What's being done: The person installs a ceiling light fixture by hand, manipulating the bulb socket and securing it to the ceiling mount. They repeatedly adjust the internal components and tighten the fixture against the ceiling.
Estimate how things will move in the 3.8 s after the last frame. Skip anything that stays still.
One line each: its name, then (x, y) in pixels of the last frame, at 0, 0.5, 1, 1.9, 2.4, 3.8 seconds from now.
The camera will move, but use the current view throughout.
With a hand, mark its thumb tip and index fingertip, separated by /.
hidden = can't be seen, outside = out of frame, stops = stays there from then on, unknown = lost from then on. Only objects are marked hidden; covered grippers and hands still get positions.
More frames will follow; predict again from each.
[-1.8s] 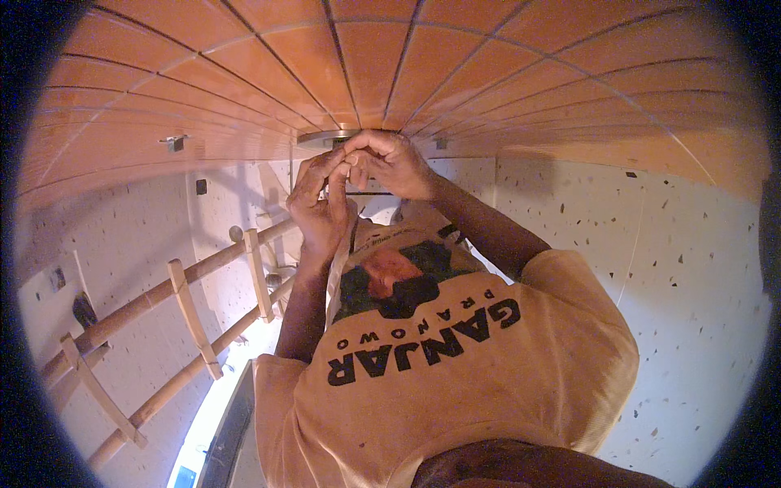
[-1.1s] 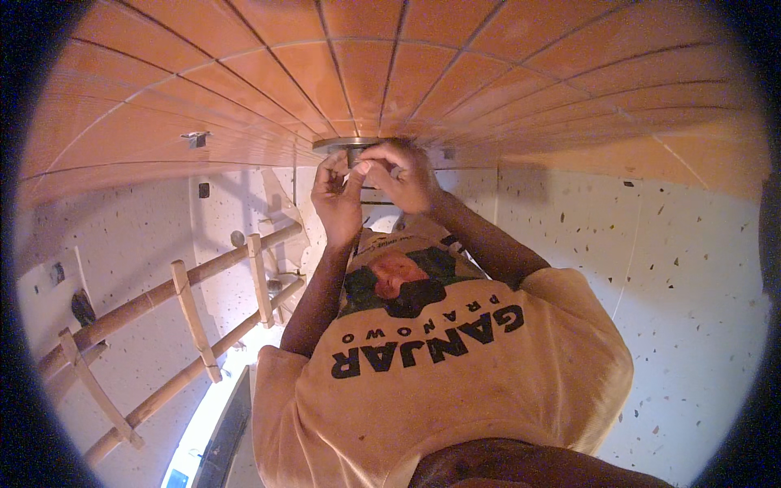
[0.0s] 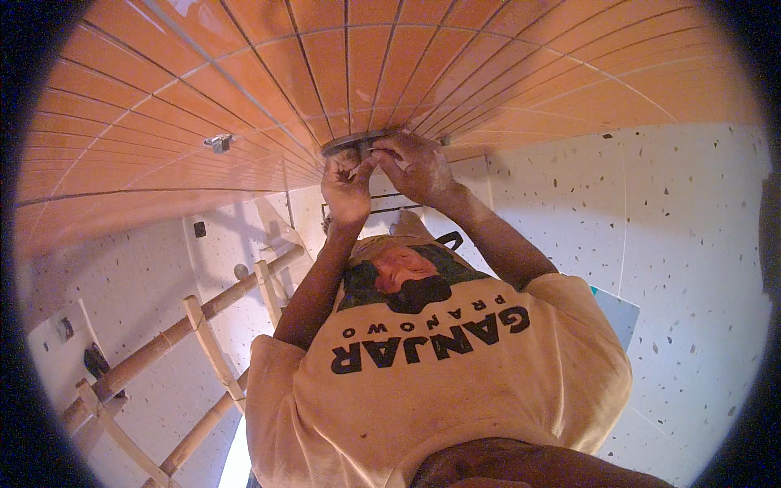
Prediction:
right hand: (379, 155)/(382, 147) (373, 148)/(383, 151) (378, 150)/(388, 148) (394, 159)/(387, 131) (404, 162)/(389, 144) (388, 159)/(392, 152)

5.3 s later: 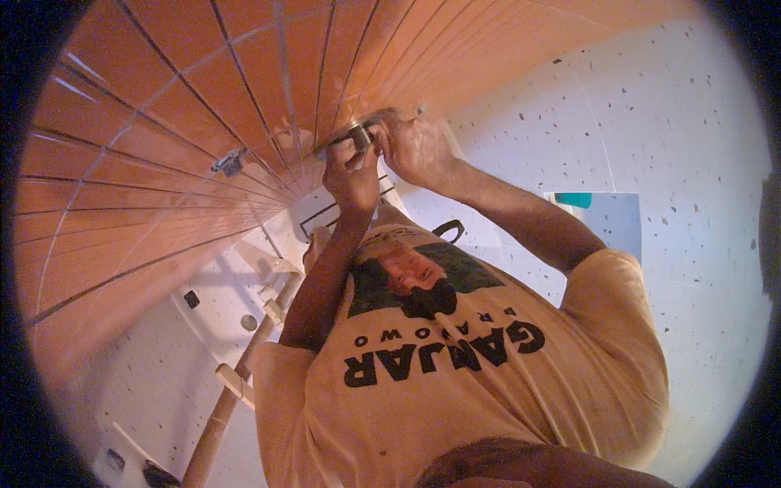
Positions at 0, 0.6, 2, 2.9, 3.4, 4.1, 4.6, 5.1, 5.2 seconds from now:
round metal faucet handle: (360, 139) (362, 137) (356, 159) (369, 169) (354, 188) (368, 240) (370, 271) (359, 343) (356, 355)
small hex key: hidden hidden hidden hidden (378, 186) (381, 230) (390, 255) (370, 319) (366, 332)
left hand: (372, 148)/(354, 142) (378, 142)/(357, 138) (344, 152)/(341, 155) (354, 164)/(359, 153) (340, 195)/(343, 190) (365, 254)/(352, 234) (378, 276)/(358, 271) (372, 339)/(353, 347) (369, 351)/(350, 360)
right hand: (378, 130)/(385, 120) (380, 130)/(381, 124) (411, 155)/(408, 162) (412, 168)/(407, 172) (400, 188)/(396, 191) (399, 226)/(398, 225) (408, 245)/(405, 240) (383, 311)/(384, 308) (379, 324)/(381, 320)

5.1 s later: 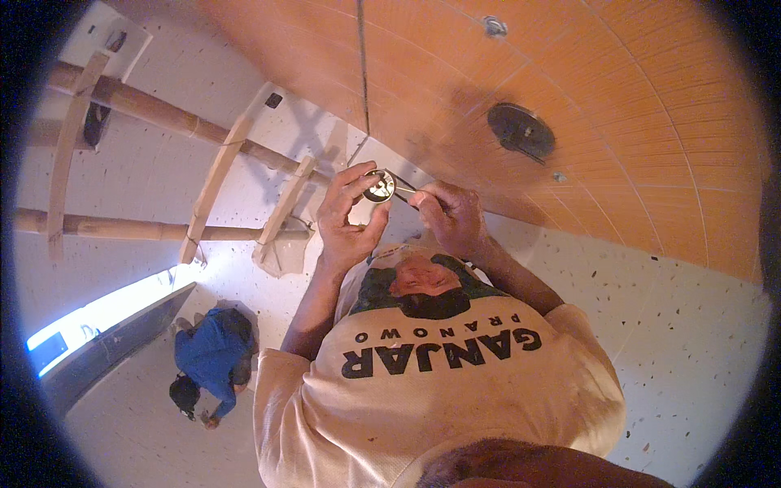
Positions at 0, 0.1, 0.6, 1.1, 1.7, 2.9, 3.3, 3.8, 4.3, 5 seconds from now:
round metal faucet handle: (379, 185) (364, 188) (320, 208) (304, 226) (304, 231) (299, 241) (297, 246) (298, 240) stops
small hex key: (404, 190) (389, 192) (348, 209) (333, 220) (333, 225) (327, 230) (324, 236) (325, 232) (323, 230) (330, 231)
left hand: (384, 202)/(378, 176) (370, 204)/(361, 180) (329, 222)/(314, 199) (314, 239)/(298, 218) (314, 243)/(292, 219) (317, 252)/(290, 227) (316, 257)/(285, 231) (317, 254)/(288, 224) stops
right hand: (422, 194)/(418, 201) (407, 196)/(404, 204) (361, 208)/(362, 224) (348, 217)/(345, 234) (347, 228)/(341, 228) (334, 227)/(333, 238) (329, 237)/(329, 240) (339, 234)/(328, 225) (333, 229)/(336, 217) (342, 237)/(346, 231)

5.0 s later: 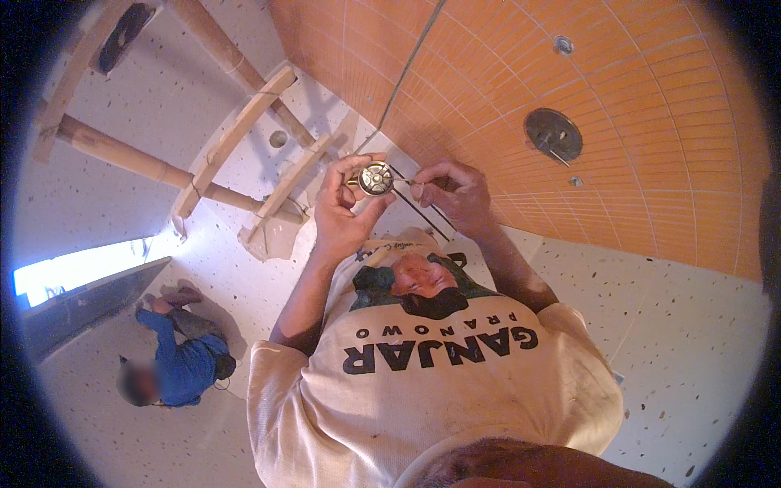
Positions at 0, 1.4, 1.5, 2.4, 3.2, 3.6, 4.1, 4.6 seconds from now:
round metal faucet handle: (375, 178) (396, 180) (395, 180) (402, 182) (399, 177) stops
small hex key: (404, 182) (421, 182) (422, 182) (427, 182) (423, 181) (422, 178) (419, 184) (420, 185)
left hand: (389, 197)/(369, 159) (409, 200)/(392, 161) (409, 200)/(392, 161) (415, 201)/(395, 164) (413, 193)/(392, 158) stops
right hand: (418, 189)/(419, 185) (434, 186)/(438, 180) (435, 186)/(438, 180) (450, 168)/(446, 163) (434, 185)/(435, 171) (427, 180)/(428, 168) (421, 191)/(421, 184) (424, 191)/(423, 184)

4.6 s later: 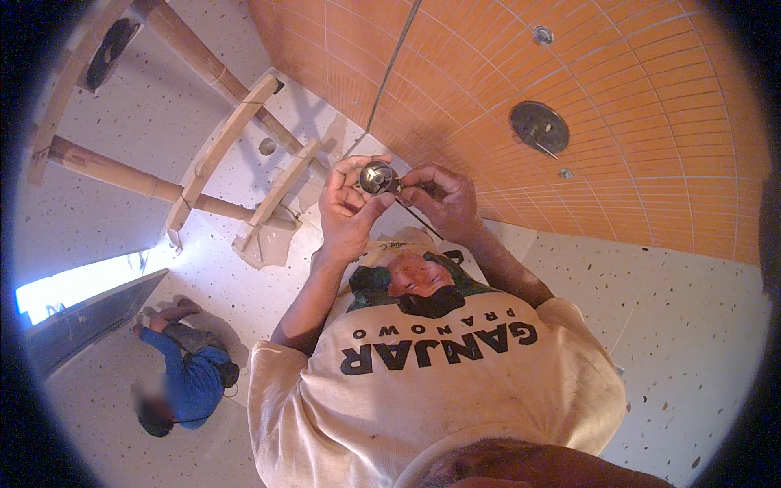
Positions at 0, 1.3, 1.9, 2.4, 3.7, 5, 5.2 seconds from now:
left hand: (392, 196)/(370, 161) (387, 199)/(366, 162) (387, 199)/(364, 161) (386, 197)/(364, 160) (384, 199)/(363, 160) (379, 194)/(356, 153) (378, 193)/(357, 153)

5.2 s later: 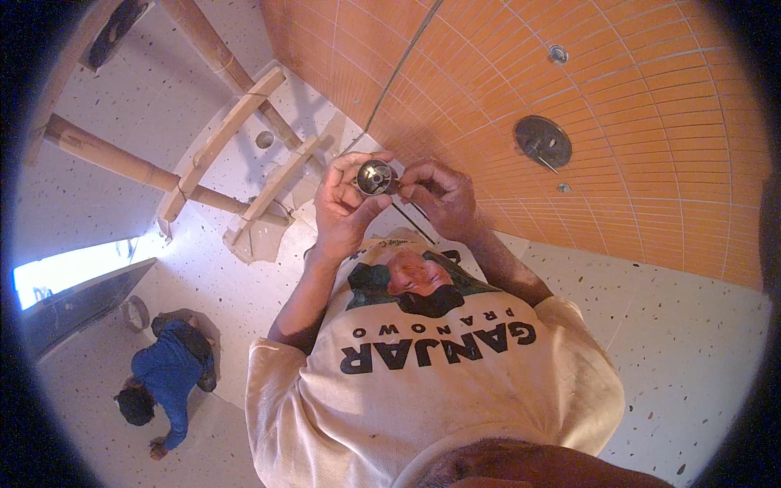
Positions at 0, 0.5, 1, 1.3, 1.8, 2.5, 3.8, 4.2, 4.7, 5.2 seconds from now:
round metal faucet handle: (376, 178) (373, 176) (381, 178) (384, 182) (390, 189) (398, 194) (401, 181) (399, 177) (408, 171) (416, 168)
small hex key: (402, 185) (430, 187) (415, 175) (416, 179) (420, 183) (423, 191) (426, 182) (424, 174) (434, 176) (443, 173)
left hand: (389, 199)/(370, 156) (388, 194)/(367, 155) (396, 199)/(374, 158) (398, 202)/(377, 161) (404, 209)/(383, 167) (414, 215)/(395, 174) (414, 202)/(398, 161) (411, 198)/(397, 156) (418, 194)/(409, 151) (425, 191)/(420, 149)
right hand: (406, 191)/(404, 184) (435, 174)/(424, 168) (430, 173)/(427, 168) (424, 181)/(422, 175) (432, 185)/(426, 180) (436, 193)/(429, 188) (436, 187)/(434, 180) (434, 181)/(434, 174) (445, 178)/(446, 175) (454, 182)/(455, 178)

